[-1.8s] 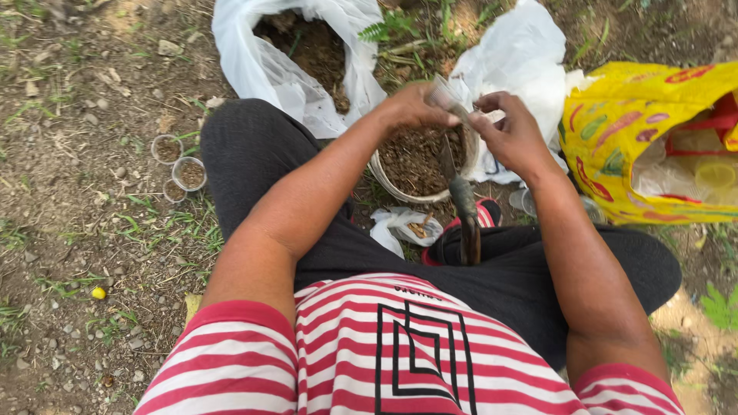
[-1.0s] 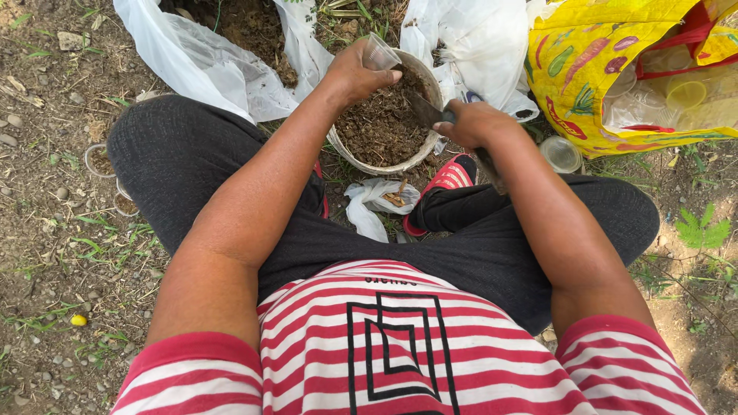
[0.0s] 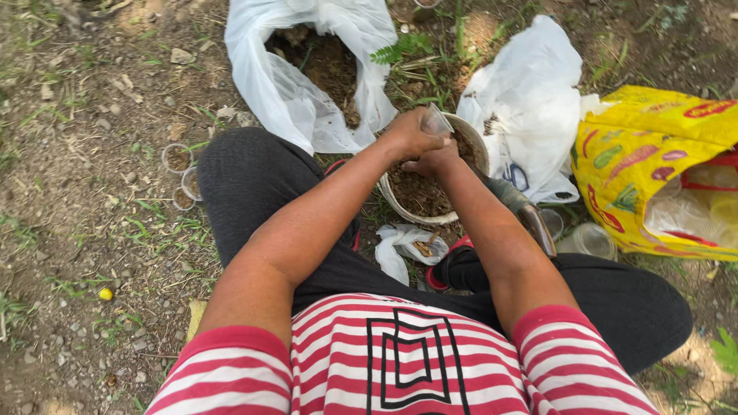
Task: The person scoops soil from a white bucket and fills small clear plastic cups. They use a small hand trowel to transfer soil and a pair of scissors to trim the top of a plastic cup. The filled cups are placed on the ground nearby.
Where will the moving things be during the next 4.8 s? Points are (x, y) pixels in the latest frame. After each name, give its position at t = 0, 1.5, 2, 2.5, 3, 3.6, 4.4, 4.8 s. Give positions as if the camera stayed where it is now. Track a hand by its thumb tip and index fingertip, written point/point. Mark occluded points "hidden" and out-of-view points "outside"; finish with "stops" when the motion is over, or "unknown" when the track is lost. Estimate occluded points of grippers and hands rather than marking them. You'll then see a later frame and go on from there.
small clear plastic cup: (435, 122) (456, 139) (454, 141) (449, 141) (450, 141) (453, 148) (441, 133) (434, 126)
left hand: (445, 143)/(433, 124) (448, 158)/(444, 140) (449, 168)/(446, 139) (459, 165)/(449, 130) (455, 168)/(454, 131) (458, 173)/(460, 138) (453, 158)/(452, 131) (446, 151)/(430, 110)
right hand: (403, 163)/(411, 126) (460, 124)/(460, 121) (460, 135)/(457, 128) (452, 142)/(455, 142) (465, 145)/(473, 126) (491, 114)/(490, 119) (445, 138)/(453, 132) (470, 124)/(470, 129)

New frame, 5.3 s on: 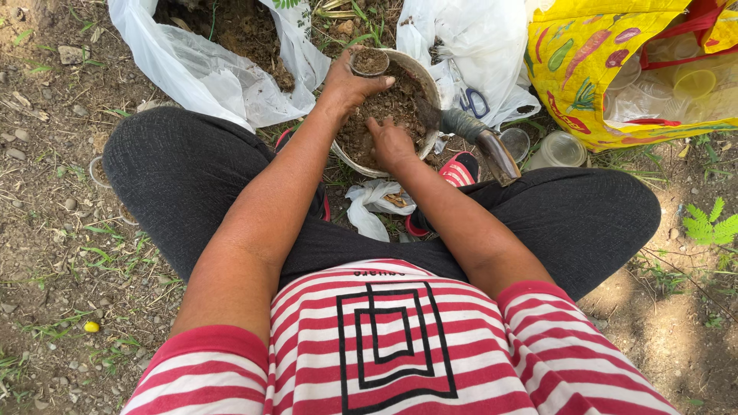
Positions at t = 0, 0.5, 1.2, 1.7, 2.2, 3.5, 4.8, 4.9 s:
small clear plastic cup: (369, 63) (383, 76) (393, 76) (391, 73) (390, 73) (405, 83) (372, 92) (374, 95)
left hand: (390, 85)/(369, 51) (394, 103)/(381, 62) (407, 102)/(394, 64) (398, 94)/(391, 55) (403, 101)/(391, 59) (415, 108)/(405, 64) (393, 114)/(381, 75) (393, 111)/(382, 70)
right hand: (374, 156)/(371, 119) (411, 67)/(413, 56) (400, 94)/(404, 72) (394, 94)/(399, 70) (418, 80)/(423, 61) (410, 61)/(412, 75) (372, 82)/(374, 79) (380, 72)/(378, 80)

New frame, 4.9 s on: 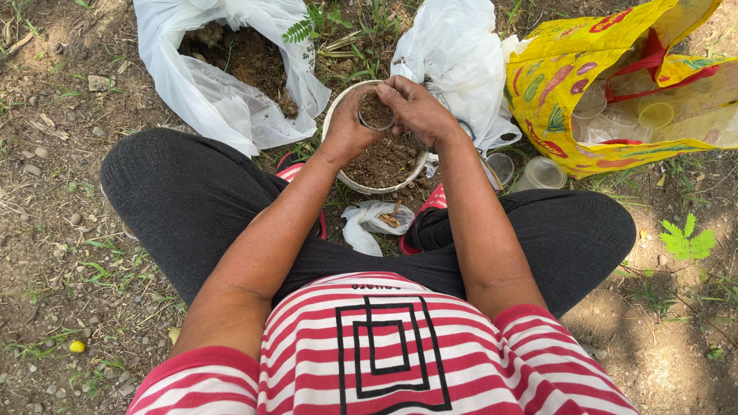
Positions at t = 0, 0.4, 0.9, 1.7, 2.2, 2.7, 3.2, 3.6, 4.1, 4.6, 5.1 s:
small clear plastic cup: (375, 111) (381, 107) (385, 105) (394, 109) (395, 102) (423, 109) (477, 111) (473, 106) (447, 68) (436, 67) (428, 69)
left hand: (391, 125)/(382, 88) (396, 122)/(383, 82) (399, 126)/(396, 87) (403, 132)/(401, 91) (409, 124)/(403, 88) (434, 131)/(430, 97) (489, 137)/(482, 93) (483, 132)/(472, 89) (460, 91)/(445, 51) (444, 88)/(433, 51) (440, 88)/(425, 53)
right hand: (380, 90)/(378, 97) (381, 93)/(380, 93) (393, 94)/(387, 86) (384, 105)/(390, 97) (405, 101)/(407, 85) (425, 106)/(431, 95) (515, 101)/(507, 102) (493, 103)/(485, 106) (464, 103)/(459, 101) (441, 95)/(439, 93) (439, 93)/(440, 90)

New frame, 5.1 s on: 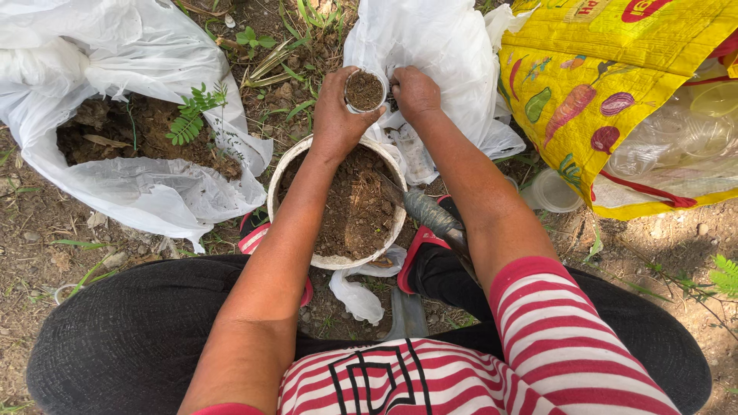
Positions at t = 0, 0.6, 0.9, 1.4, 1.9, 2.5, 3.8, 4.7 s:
small clear plastic cup: (363, 91) (356, 95) (355, 136) (352, 186) (352, 185) (345, 186) (366, 174) (362, 174)
left hand: (383, 112)/(354, 69) (386, 123)/(345, 65) (390, 172)/(346, 103) (383, 223)/(343, 151) (382, 224)/(344, 149) (374, 220)/(345, 153) (394, 207)/(364, 145) (390, 209)/(355, 142)
right hand: (396, 89)/(396, 84) (378, 102)/(373, 87) (364, 184)/(357, 169) (375, 247)/(352, 243) (372, 237)/(352, 225) (365, 236)/(348, 225) (377, 230)/(360, 177) (355, 261)/(338, 210)

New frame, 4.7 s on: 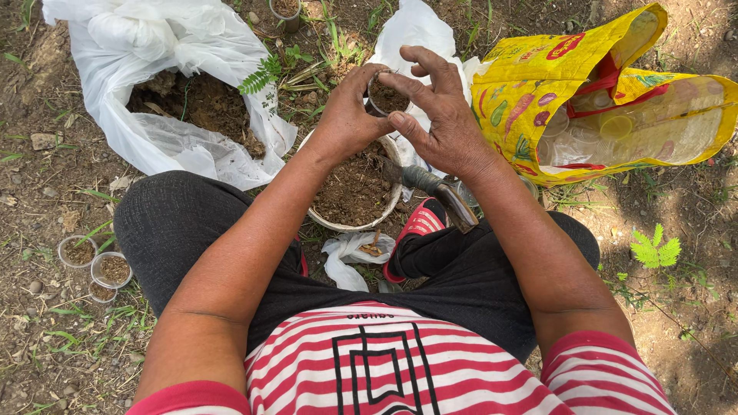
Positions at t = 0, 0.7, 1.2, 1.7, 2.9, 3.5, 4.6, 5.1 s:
small clear plastic cup: (387, 93) (388, 83) (324, 46) (60, 198) (70, 303) (67, 309) (62, 304) (84, 289)
left hand: (403, 122)/(387, 71) (404, 116)/(385, 62) (357, 75)/(317, 22) (90, 224)/(20, 208) (94, 303)/(51, 308) (89, 304)/(51, 312) (84, 303)/(27, 305) (85, 204)/(37, 192)
right hand: (388, 121)/(384, 78) (411, 87)/(409, 57) (345, 34)/(337, 42) (68, 169)/(90, 170) (81, 304)/(65, 287) (78, 301)/(63, 285) (89, 297)/(68, 280) (92, 227)/(75, 206)

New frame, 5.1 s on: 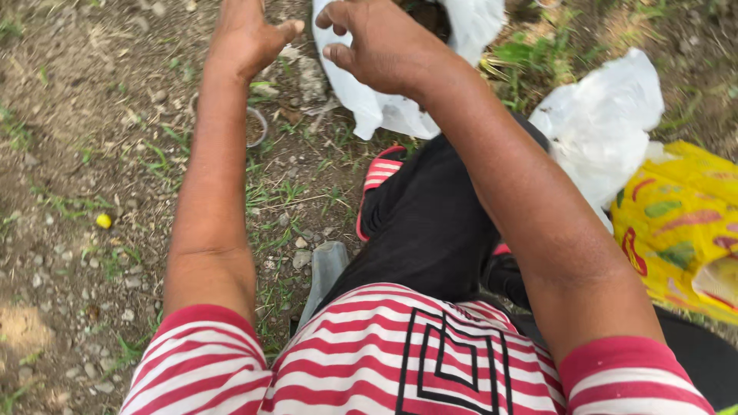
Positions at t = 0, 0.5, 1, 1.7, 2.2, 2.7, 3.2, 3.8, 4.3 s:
small clear plastic cup: (226, 101) (259, 98) stops
hand trowel with wrapped handle: (573, 204) (573, 204) (589, 204) (540, 238) (564, 240) (602, 193) (590, 199) (602, 198) (602, 198)
right hand: (328, 54)/(326, 25) (627, 124)/(636, 111) (590, 224)/(613, 209) (562, 250)/(550, 222) (573, 269)/(591, 232) (605, 213)/(631, 192) (598, 212)/(608, 201) (523, 178)/(524, 167) (550, 161)/(551, 167)

